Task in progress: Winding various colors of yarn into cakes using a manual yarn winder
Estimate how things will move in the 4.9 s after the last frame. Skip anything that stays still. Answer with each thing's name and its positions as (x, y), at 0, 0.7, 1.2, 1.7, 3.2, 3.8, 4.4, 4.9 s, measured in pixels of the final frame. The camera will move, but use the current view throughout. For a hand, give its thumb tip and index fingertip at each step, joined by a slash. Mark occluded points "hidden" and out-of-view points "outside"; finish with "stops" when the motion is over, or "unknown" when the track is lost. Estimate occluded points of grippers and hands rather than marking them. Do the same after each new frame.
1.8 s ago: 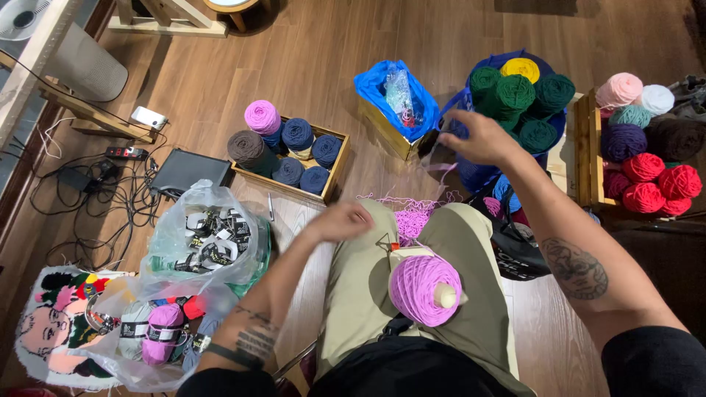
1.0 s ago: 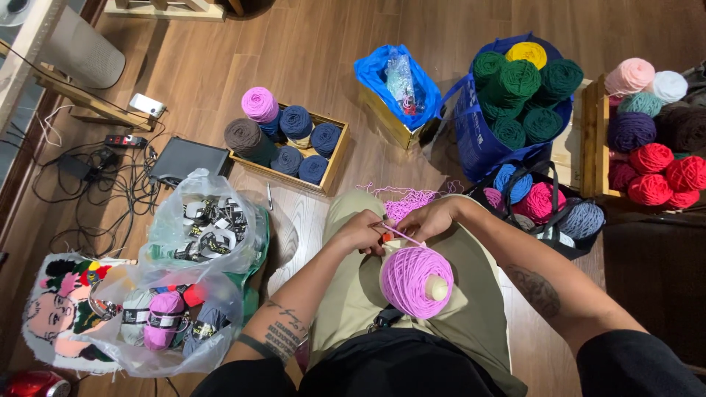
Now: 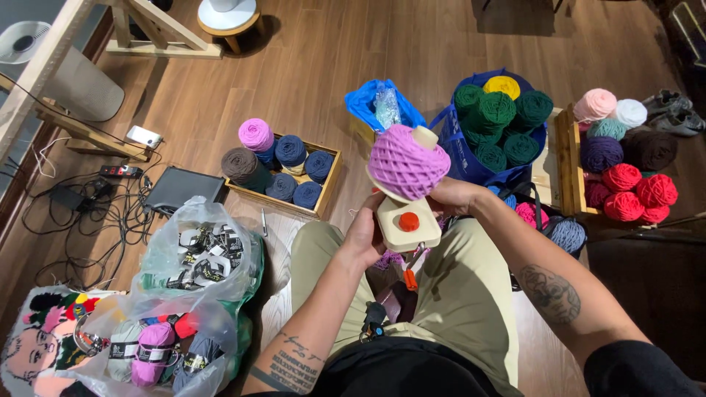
cream yarn winder with pink yarn cake: (407, 187) (375, 158) (343, 141) (352, 141) (348, 137) (360, 147) (365, 155) (374, 142)
loose pink yarn: (390, 259) (390, 259) (390, 259) (398, 251) (400, 235) stops
left hand: (381, 192)/(400, 196) (355, 170)/(376, 169) (340, 160)/(362, 157) (358, 164)/(365, 150) (355, 162)/(348, 158) (368, 171)/(355, 174) (372, 176)/(361, 176) (384, 166)/(365, 158)
right hand: (405, 185)/(401, 175) (406, 171)/(401, 177) (376, 211)/(377, 221) (374, 225)/(377, 238) (406, 203)/(404, 190) (417, 178)/(416, 169) (423, 172)/(424, 165) (438, 142)/(440, 130)

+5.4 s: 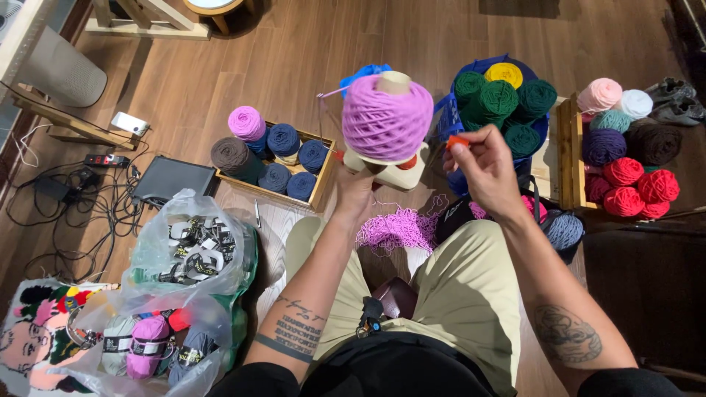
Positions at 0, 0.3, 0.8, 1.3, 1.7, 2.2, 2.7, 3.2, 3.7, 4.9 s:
cream yarn winder with pink yarn cake: (385, 135) (377, 135) (382, 137) (386, 148) (384, 144) (389, 149) (384, 149) (372, 147) (370, 137) (372, 145)
left hand: (390, 158)/(368, 144) (394, 157)/(377, 146) (389, 163)/(372, 149) (394, 172)/(378, 157) (394, 174)/(373, 158) (389, 173)/(374, 162) (394, 174)/(377, 162) (383, 166)/(363, 159) (378, 161)/(360, 156) (388, 165)/(367, 156)
right hand: (455, 145)/(459, 132) (453, 139)/(457, 124) (457, 166)/(461, 150) (457, 188)/(460, 173) (446, 203)/(451, 192) (427, 223)/(431, 216) (454, 165)/(459, 154) (420, 201)/(425, 194) (417, 192)/(420, 180) (435, 162)/(441, 153)

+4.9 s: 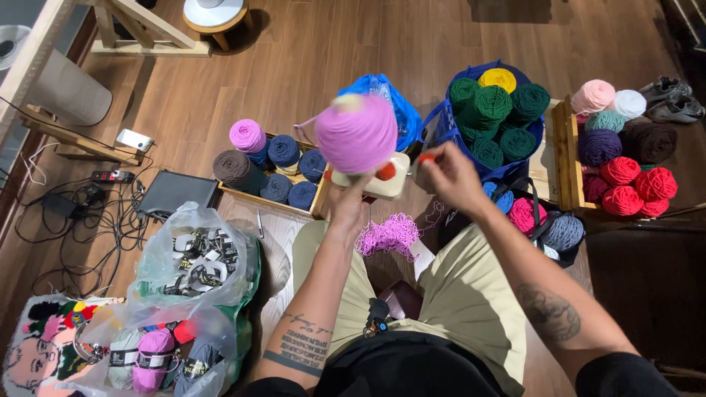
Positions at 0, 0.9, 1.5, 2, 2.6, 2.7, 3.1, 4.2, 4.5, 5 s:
cream yarn winder with pink yarn cake: (361, 150) (372, 143) (371, 151) (358, 136) (365, 151) (360, 151) (371, 157) (367, 149) (365, 145) (350, 139)
left hand: (376, 169)/(357, 161) (380, 168)/(366, 165) (381, 170)/(362, 163) (369, 157)/(352, 154) (380, 170)/(361, 165) (371, 167)/(354, 164) (383, 177)/(366, 173) (374, 170)/(358, 168) (378, 172)/(361, 170) (363, 168)/(348, 168)
right hand: (422, 164)/(427, 155) (439, 151)/(440, 140) (428, 169)/(430, 159) (402, 206)/(405, 197) (421, 169)/(424, 162) (402, 200)/(404, 191) (425, 174)/(428, 167) (405, 197)/(409, 190) (419, 190)/(421, 185) (398, 209)/(398, 200)

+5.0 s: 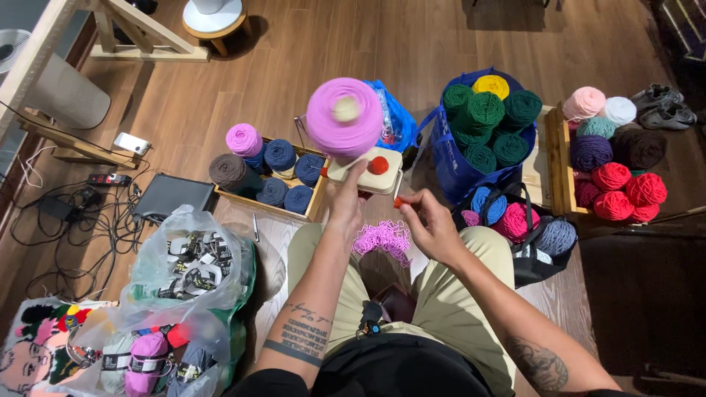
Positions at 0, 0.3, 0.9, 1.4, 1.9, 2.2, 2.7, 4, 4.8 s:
cream yarn winder with pink yarn cake: (352, 139) (372, 152) (373, 139) (363, 141) (378, 151) (369, 133) (383, 146) (380, 146) (375, 148)
left hand: (365, 168)/(350, 168) (384, 171)/(367, 171) (383, 164)/(366, 162) (375, 162)/(360, 162) (388, 170)/(370, 164) (375, 158)/(360, 156) (390, 169)/(373, 162) (388, 172)/(373, 169) (381, 168)/(366, 162)
right hand: (399, 207)/(398, 199) (439, 163)/(438, 156) (426, 179)/(425, 175) (408, 207)/(408, 199) (444, 157)/(442, 150) (409, 205)/(411, 200) (445, 161)/(444, 153) (446, 159)/(446, 152) (438, 156)/(438, 146)

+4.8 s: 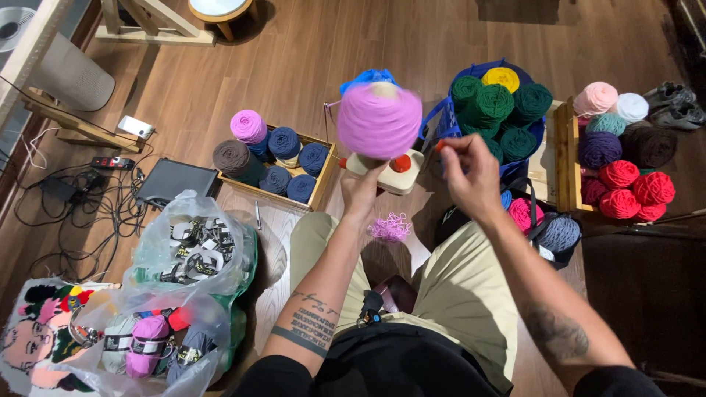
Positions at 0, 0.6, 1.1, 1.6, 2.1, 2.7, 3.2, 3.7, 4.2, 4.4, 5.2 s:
cream yarn winder with pink yarn cake: (381, 140) (364, 122) (346, 96) (304, 86) (343, 92) (361, 118) (365, 124) (372, 121) (368, 137) (378, 139) (381, 139)
left hand: (386, 160)/(370, 154) (379, 145)/(367, 148) (352, 122)/(373, 123) (315, 108)/(339, 116) (360, 121)/(346, 118) (374, 144)/(359, 143) (374, 146)/(354, 142) (378, 148)/(361, 148) (378, 159)/(360, 160) (383, 159)/(365, 159) (384, 162)/(366, 161)
right hand: (445, 149)/(445, 139) (444, 175)/(429, 173) (406, 183)/(403, 192) (440, 188)/(446, 175) (401, 172)/(402, 175) (440, 137)/(444, 123) (401, 200)/(407, 190) (410, 176)/(414, 163) (435, 160)/(436, 149) (439, 154)/(442, 140) (438, 160)/(441, 151)

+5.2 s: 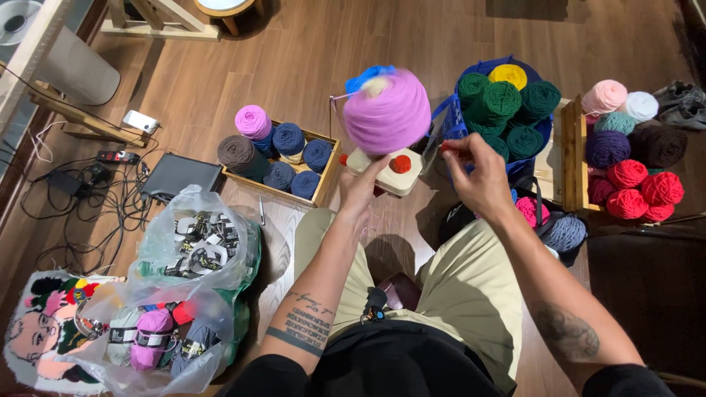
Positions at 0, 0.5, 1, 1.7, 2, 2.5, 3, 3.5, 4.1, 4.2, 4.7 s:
cream yarn winder with pink yarn cake: (386, 133) (374, 131) (376, 132) (384, 152) (382, 152) (413, 168) (418, 175) (405, 168) (397, 153) (393, 151) (386, 151)
loose pink yarn: hidden hidden hidden hidden hidden hidden hidden hidden (454, 155) (456, 158) (442, 197)
left hand: (389, 157)/(371, 156) (384, 157)/(366, 162) (385, 160)/(368, 162) (386, 174)/(370, 181) (386, 177)/(369, 182) (411, 187)/(380, 180) (416, 193)/(404, 173) (401, 173)/(394, 156) (405, 186)/(385, 149) (400, 184)/(379, 148) (376, 167)/(371, 130)
right hand: (443, 155)/(447, 146) (408, 212)/(414, 207) (419, 195)/(426, 187) (438, 170)/(440, 157) (424, 184)/(429, 162) (422, 173)/(454, 124) (443, 163)/(460, 143) (434, 176)/(454, 137) (450, 151)/(450, 147) (453, 153)/(451, 149) (434, 191)/(428, 189)

